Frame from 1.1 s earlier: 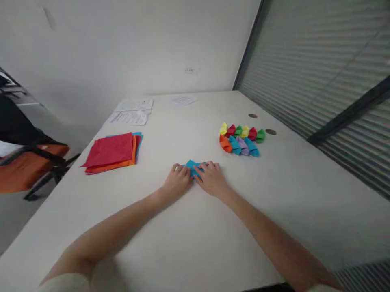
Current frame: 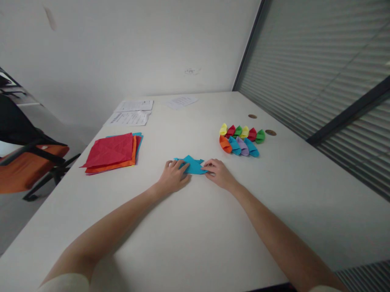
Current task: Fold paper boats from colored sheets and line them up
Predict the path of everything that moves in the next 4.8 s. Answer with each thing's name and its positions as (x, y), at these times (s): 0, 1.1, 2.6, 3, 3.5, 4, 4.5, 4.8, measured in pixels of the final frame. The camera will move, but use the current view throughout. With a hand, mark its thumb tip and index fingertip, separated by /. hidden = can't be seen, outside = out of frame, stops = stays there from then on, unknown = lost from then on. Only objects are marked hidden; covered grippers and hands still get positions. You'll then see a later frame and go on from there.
left hand: (190, 176)/(190, 165) (181, 170)/(188, 167) (185, 172)/(186, 171) (186, 172)/(185, 171) (185, 169)/(184, 171) (186, 172)/(190, 167) (188, 177)/(191, 167) (186, 171)/(190, 168)

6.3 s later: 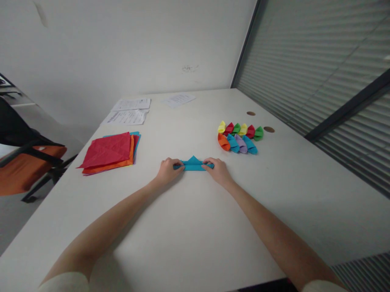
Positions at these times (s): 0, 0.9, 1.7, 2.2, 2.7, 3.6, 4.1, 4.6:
left hand: (183, 167)/(183, 168) (182, 167)/(182, 165) (182, 167)/(183, 165) (182, 168)/(183, 164) (183, 169)/(183, 164) (185, 173)/(188, 174) (186, 177)/(191, 172) (186, 177)/(191, 171)

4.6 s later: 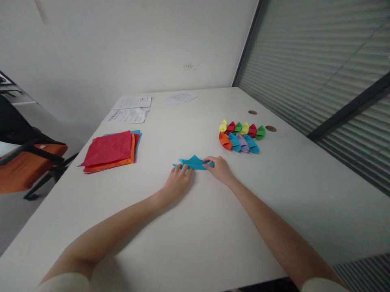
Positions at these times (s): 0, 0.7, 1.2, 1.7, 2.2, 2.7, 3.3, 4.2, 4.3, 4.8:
left hand: (187, 176)/(192, 170) (196, 180)/(192, 169) (198, 180)/(190, 165) (196, 180)/(190, 166) (195, 180)/(189, 165) stops
right hand: (203, 165)/(202, 163) (203, 164)/(203, 162) (201, 165)/(202, 165) (201, 168)/(199, 167) (201, 168)/(199, 167) (197, 173)/(198, 166) (194, 175)/(197, 166) stops

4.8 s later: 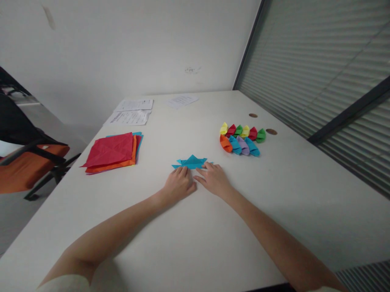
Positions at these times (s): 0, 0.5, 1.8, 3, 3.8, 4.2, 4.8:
left hand: (194, 182)/(190, 176) (194, 182)/(192, 175) (193, 182)/(198, 172) (194, 181)/(197, 167) (190, 176)/(186, 161) (191, 176)/(188, 158) (193, 180)/(196, 171)
right hand: (194, 177)/(196, 170) (196, 176)/(198, 169) (193, 180)/(194, 173) (198, 176)/(196, 168) (204, 171)/(202, 168) (201, 174)/(200, 167) (198, 180)/(197, 177)

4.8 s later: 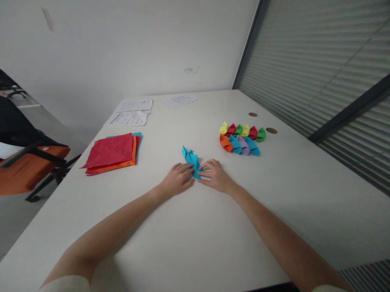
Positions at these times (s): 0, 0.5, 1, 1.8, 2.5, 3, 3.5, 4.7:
left hand: (193, 180)/(196, 171) (194, 182)/(197, 175) (194, 181)/(196, 170) (193, 179)/(195, 170) (194, 180)/(197, 171) (193, 181)/(197, 171) (194, 181)/(196, 174) (182, 168)/(186, 167)
right hand: (198, 180)/(197, 176) (196, 180)/(193, 173) (199, 174)/(194, 167) (202, 176)/(193, 168) (202, 173)/(198, 175) (199, 174)/(197, 175) (203, 171)/(200, 172) (207, 167)/(202, 167)

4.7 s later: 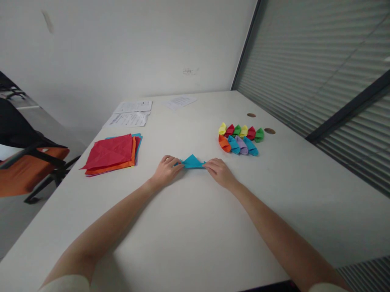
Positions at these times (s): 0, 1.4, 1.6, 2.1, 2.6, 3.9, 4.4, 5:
left hand: (181, 168)/(185, 167) (186, 167)/(185, 168) (185, 166)/(184, 167) (188, 172)/(186, 170) (188, 172)/(186, 169) (187, 166)/(184, 166) (186, 167)/(182, 168) (189, 169)/(185, 167)

